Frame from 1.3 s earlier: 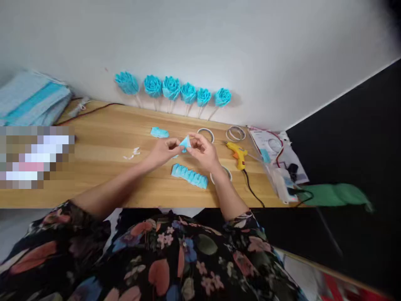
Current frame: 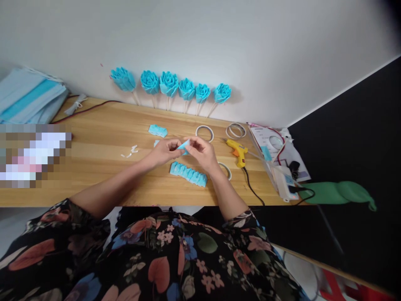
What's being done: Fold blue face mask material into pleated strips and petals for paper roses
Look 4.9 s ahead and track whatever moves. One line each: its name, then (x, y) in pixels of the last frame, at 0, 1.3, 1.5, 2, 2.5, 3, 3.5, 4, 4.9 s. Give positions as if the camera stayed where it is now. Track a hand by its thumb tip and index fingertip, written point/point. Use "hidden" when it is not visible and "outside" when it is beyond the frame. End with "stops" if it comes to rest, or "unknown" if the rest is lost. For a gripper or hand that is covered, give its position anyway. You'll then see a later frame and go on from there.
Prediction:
small folded blue mask petal: (184, 146) (183, 148) (183, 147) (183, 145) (180, 143) (179, 140) (179, 141) (183, 145) (185, 150)
left hand: (186, 152)/(178, 153) (185, 150)/(179, 151) (186, 149)/(179, 150) (185, 147)/(179, 150) (183, 145)/(177, 146) (179, 141)/(175, 143) (181, 142)/(176, 143) (185, 147)/(178, 146) (187, 150)/(180, 152)
right hand: (185, 146)/(183, 140) (190, 145)/(181, 141) (193, 139)/(185, 142) (186, 145)/(187, 149) (200, 135)/(195, 136) (213, 151)/(210, 149) (210, 149)/(207, 150) (213, 146)/(210, 145) (191, 151)/(185, 148)

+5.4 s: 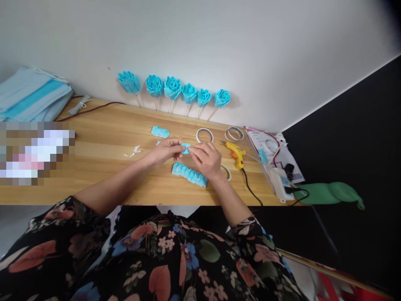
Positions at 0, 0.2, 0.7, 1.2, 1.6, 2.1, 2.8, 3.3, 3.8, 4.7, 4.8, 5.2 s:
left hand: (187, 149)/(183, 150) (185, 147)/(182, 149) (186, 146)/(182, 149) (187, 148)/(181, 150) (188, 148)/(182, 150) (185, 145)/(178, 148) (186, 147)/(179, 152) (189, 150)/(182, 156) (190, 154)/(183, 159) (190, 151)/(182, 157) (190, 151)/(183, 156) (189, 149)/(183, 154)
right hand: (192, 152)/(185, 150) (192, 153)/(186, 148) (187, 149)/(182, 138) (190, 145)/(188, 136) (189, 148)/(187, 136) (214, 147)/(210, 145) (209, 148)/(207, 150) (207, 147)/(202, 146) (200, 149)/(195, 149) (195, 150)/(191, 151) (195, 150)/(190, 150) (202, 145)/(196, 137)

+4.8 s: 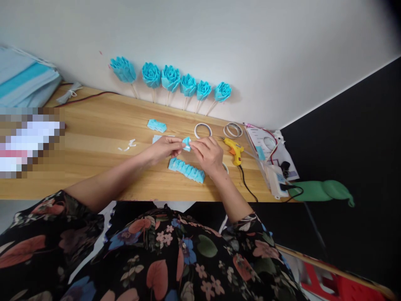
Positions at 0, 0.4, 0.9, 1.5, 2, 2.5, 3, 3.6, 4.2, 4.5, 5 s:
small folded blue mask petal: (187, 144) (187, 141) (186, 140) (185, 139) (183, 141) (183, 141) (187, 142) (185, 134) (184, 136) (185, 139) (187, 144)
left hand: (187, 146)/(180, 152) (187, 144)/(180, 149) (186, 143)/(181, 147) (185, 141)/(180, 147) (184, 146)/(175, 148) (184, 139)/(179, 142) (186, 141)/(182, 144) (183, 139)/(178, 141) (183, 142)/(177, 145) (185, 144)/(178, 147) (186, 148)/(178, 151)
right hand: (192, 145)/(188, 145) (200, 140)/(194, 132) (189, 142)/(186, 132) (187, 136)/(184, 126) (192, 133)/(186, 129) (185, 139)/(184, 130) (188, 136)/(187, 128) (187, 137)/(186, 125) (185, 140)/(183, 127) stops

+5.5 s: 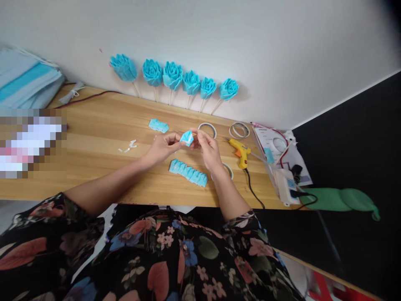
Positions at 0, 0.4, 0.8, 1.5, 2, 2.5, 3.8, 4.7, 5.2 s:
right hand: (199, 133)/(190, 132) (189, 140)/(190, 144) (190, 139)/(189, 144) (188, 141)/(189, 147) (190, 139)/(192, 144) (188, 140)/(190, 145) (192, 137)/(192, 144) (199, 132)/(191, 134) (194, 136)/(192, 142)

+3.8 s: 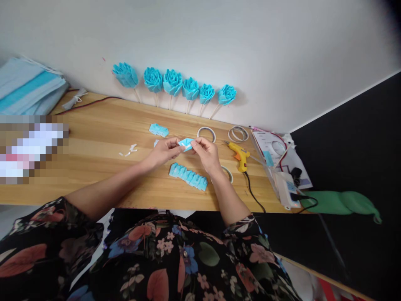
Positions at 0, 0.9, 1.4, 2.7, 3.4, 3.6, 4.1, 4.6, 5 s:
left hand: (186, 149)/(178, 151) (186, 147)/(178, 149) (185, 146)/(178, 149) (186, 144)/(180, 147) (183, 142)/(177, 149) (181, 140)/(178, 141) (183, 146)/(183, 146) stops
right hand: (191, 141)/(191, 147) (199, 136)/(190, 138) (193, 140)/(192, 146) (185, 146)/(190, 152) (187, 146)/(187, 150) (188, 144)/(190, 151) (187, 146)/(193, 152) stops

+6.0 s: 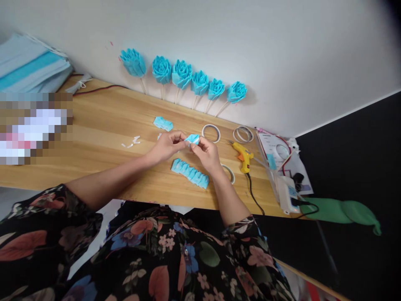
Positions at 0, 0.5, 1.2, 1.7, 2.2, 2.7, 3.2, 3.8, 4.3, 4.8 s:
left hand: (193, 144)/(186, 145) (189, 139)/(184, 145) (189, 141)/(186, 142) (188, 142)/(186, 145) (186, 138)/(184, 139) (189, 140)/(185, 142) (188, 139)/(183, 144) (188, 139)/(183, 142) (190, 143)/(184, 144) (186, 133)/(181, 135)
right hand: (190, 144)/(193, 150) (191, 144)/(195, 150) (192, 143)/(190, 146) (191, 144)/(190, 147) (201, 137)/(196, 143) (192, 141)/(196, 149) (193, 141)/(194, 147) (193, 140)/(195, 144) stops

